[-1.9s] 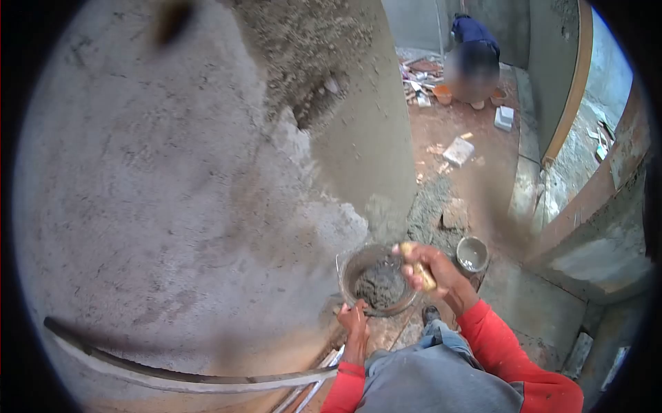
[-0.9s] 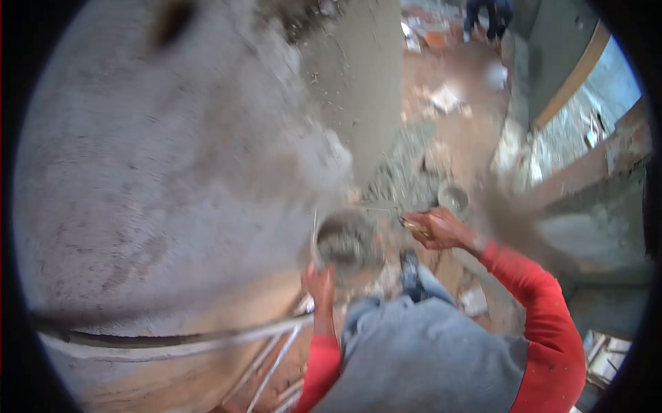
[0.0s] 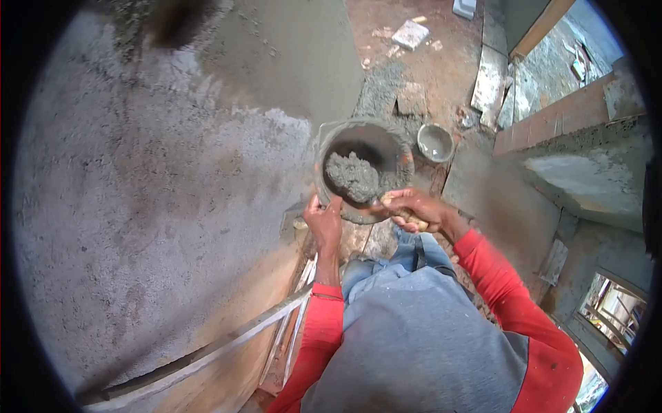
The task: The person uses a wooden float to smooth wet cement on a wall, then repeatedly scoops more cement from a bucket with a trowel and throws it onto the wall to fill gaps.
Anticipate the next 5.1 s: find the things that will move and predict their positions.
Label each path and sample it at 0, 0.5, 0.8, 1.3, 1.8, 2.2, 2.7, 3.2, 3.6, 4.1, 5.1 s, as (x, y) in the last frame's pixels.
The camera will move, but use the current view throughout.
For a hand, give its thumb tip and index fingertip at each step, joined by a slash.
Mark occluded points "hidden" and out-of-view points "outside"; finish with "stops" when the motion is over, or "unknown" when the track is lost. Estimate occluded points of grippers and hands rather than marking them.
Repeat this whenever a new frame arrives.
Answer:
cement-coated orange bucket with wire handle: (364, 169) (297, 232) (289, 256) (319, 228) (402, 161) (369, 163) (295, 236) (290, 255) (299, 263) (314, 254) (389, 163)
steel trowel with wooden handle: (375, 197) hidden hidden (354, 188) (422, 171) (385, 191) hidden (174, 40) hidden hidden (389, 200)
left hand: (337, 197)/(334, 198) (288, 261)/(286, 257) (283, 285)/(279, 282) (308, 249)/(294, 246) (372, 185)/(361, 150) (344, 193)/(340, 195) (289, 271)/(286, 267) (289, 282)/(283, 283) (293, 290)/(292, 291) (309, 281)/(305, 279) (355, 191)/(348, 187)

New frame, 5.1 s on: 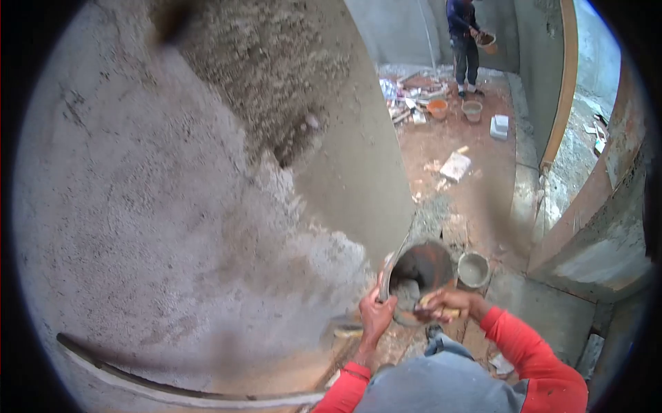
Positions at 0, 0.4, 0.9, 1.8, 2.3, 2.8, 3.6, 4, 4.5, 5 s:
cement-coated orange bucket with wire handle: (418, 279) (378, 284) (327, 328) (412, 252) (410, 249) (415, 244) (341, 308) (376, 272) (423, 226) (417, 232)
steel trowel with wooden handle: (416, 307) (395, 241) (501, 39) (419, 260) (429, 249) (415, 270) (422, 53) (405, 279) (427, 242) (435, 237)
left hand: (391, 297)/(387, 295) (361, 308)/(359, 304) (318, 354)/(314, 350) (381, 268)/(384, 261) (382, 268)/(378, 239) (385, 271)/(382, 270) (334, 337)/(326, 330) (359, 290)/(351, 287) (396, 236)/(399, 230) (390, 252)/(388, 225)
right hand: (427, 305)/(421, 308) (414, 253)/(396, 249) (456, 44)/(474, 41) (427, 284)/(428, 266) (437, 260)/(439, 261) (430, 270)/(416, 277) (398, 76)/(401, 74) (416, 281)/(408, 273) (446, 258)/(444, 250) (441, 245)/(441, 251)

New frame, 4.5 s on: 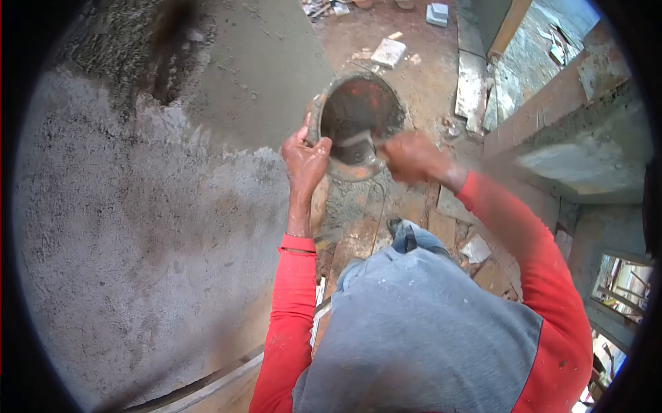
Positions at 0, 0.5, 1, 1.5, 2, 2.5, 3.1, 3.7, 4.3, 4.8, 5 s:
cement-coated orange bucket with wire handle: (357, 124) (349, 135) (328, 151) (292, 262) (307, 250) (322, 270) (353, 245) (358, 203) (346, 189) stops
steel trowel with wooden handle: (367, 142) (376, 135) (343, 184) hidden (256, 150) (350, 156) (391, 161) (378, 113) (362, 129) (368, 132) (360, 134)
left hand: (324, 143)/(327, 134) (319, 167)/(309, 133) (311, 199)/(308, 201) (287, 291)/(279, 288) (306, 277)/(302, 277) (318, 293)/(315, 289) (347, 259)/(345, 260) (356, 212)/(355, 216) (347, 198)/(346, 200) stops
right hand: (395, 160)/(390, 149) (386, 145)/(387, 152) (363, 176)/(345, 182) unknown

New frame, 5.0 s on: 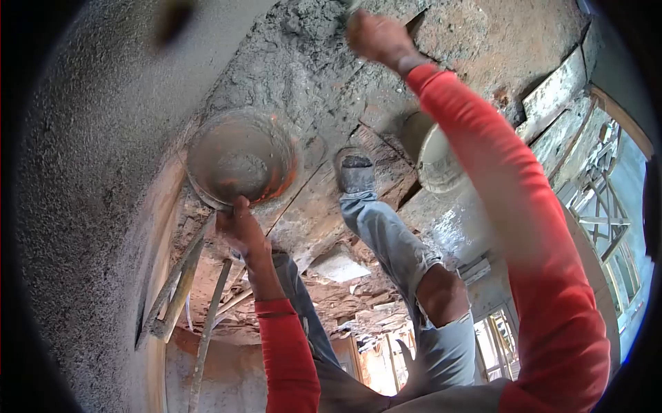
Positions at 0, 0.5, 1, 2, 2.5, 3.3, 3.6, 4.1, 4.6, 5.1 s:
cement-coated orange bucket with wire handle: (241, 160) (238, 159) (239, 157) (239, 166) (238, 169) (231, 198) (230, 197) (231, 198) (240, 209) (323, 207)
steel trowel with wooden handle: (353, 17) (324, 58) (325, 67) (278, 135) (297, 117) (283, 126) (271, 127) (244, 190) (263, 241) (355, 204)
left hand: (241, 199)/(237, 201) (244, 194)/(240, 199) (247, 187)/(244, 189) (247, 185)/(250, 202) (252, 185)/(253, 197) (236, 239)/(229, 238) (236, 238)/(230, 236) (237, 234)/(231, 227) (246, 247)/(242, 242) (306, 249)/(302, 242)
right hand: (356, 27)/(365, 23) (327, 72)/(334, 74) (334, 86)/(345, 82) (301, 141)/(316, 134) (304, 132)/(315, 125) (288, 135)/(303, 137) (270, 136)/(280, 128) (264, 198)/(266, 186) (281, 252)/(292, 246) (457, 150)/(444, 147)

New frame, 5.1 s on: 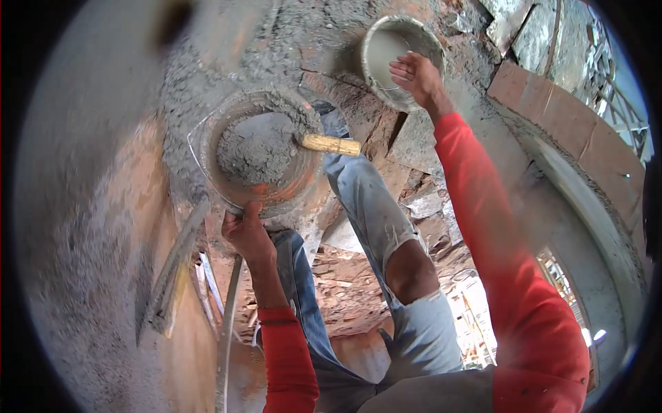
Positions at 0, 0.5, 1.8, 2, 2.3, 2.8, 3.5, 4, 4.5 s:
cement-coated orange bucket with wire handle: (261, 151) (302, 59) (255, 361) outside outside outside hidden hidden hidden
steel trowel with wooden handle: (295, 138) (317, 51) (247, 337) (261, 397) outside outside outside hidden hidden
left hand: (254, 201)/(249, 194) (284, 101)/(280, 95) (268, 384)/(251, 374) outside outside outside outside outside unknown
right hand: (409, 54)/(396, 59) (376, 46)/(356, 64) (321, 353)/(311, 333) (312, 410)/(316, 399) outside outside outside unknown

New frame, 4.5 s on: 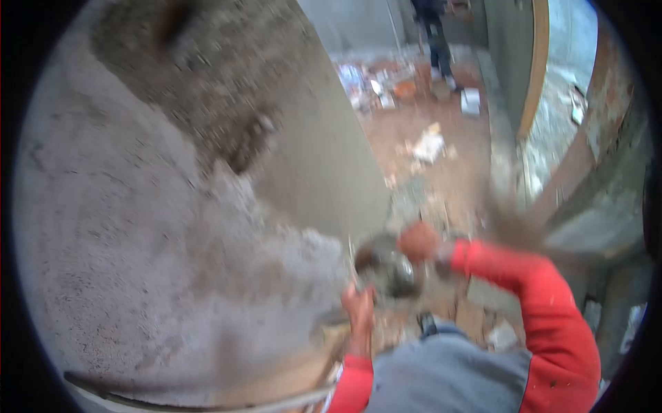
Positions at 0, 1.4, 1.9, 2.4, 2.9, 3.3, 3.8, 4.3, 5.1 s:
cement-coated orange bucket with wire handle: (387, 268) (356, 272) (364, 268) (349, 287) (336, 313) (325, 328) (318, 341) (350, 306) (383, 212)
steel trowel with wooden handle: (397, 256) (375, 277) (378, 281) (361, 307) (355, 316) (314, 270) outside (409, 112) (395, 204)
left hand: (370, 287)/(366, 287) (348, 292)/(345, 287) (351, 287)/(350, 283) (340, 307)/(338, 303) (325, 333)/(323, 328) (316, 349)/(310, 344) (316, 315)/(309, 312) (344, 317)/(335, 316) (374, 237)/(371, 235)
right hand: (414, 257)/(415, 254) (383, 272)/(385, 271) (391, 276)/(388, 267) (369, 307)/(373, 305) (362, 327)/(367, 324) (322, 279)/(318, 278) outside (421, 121)/(406, 115) (406, 207)/(399, 212)

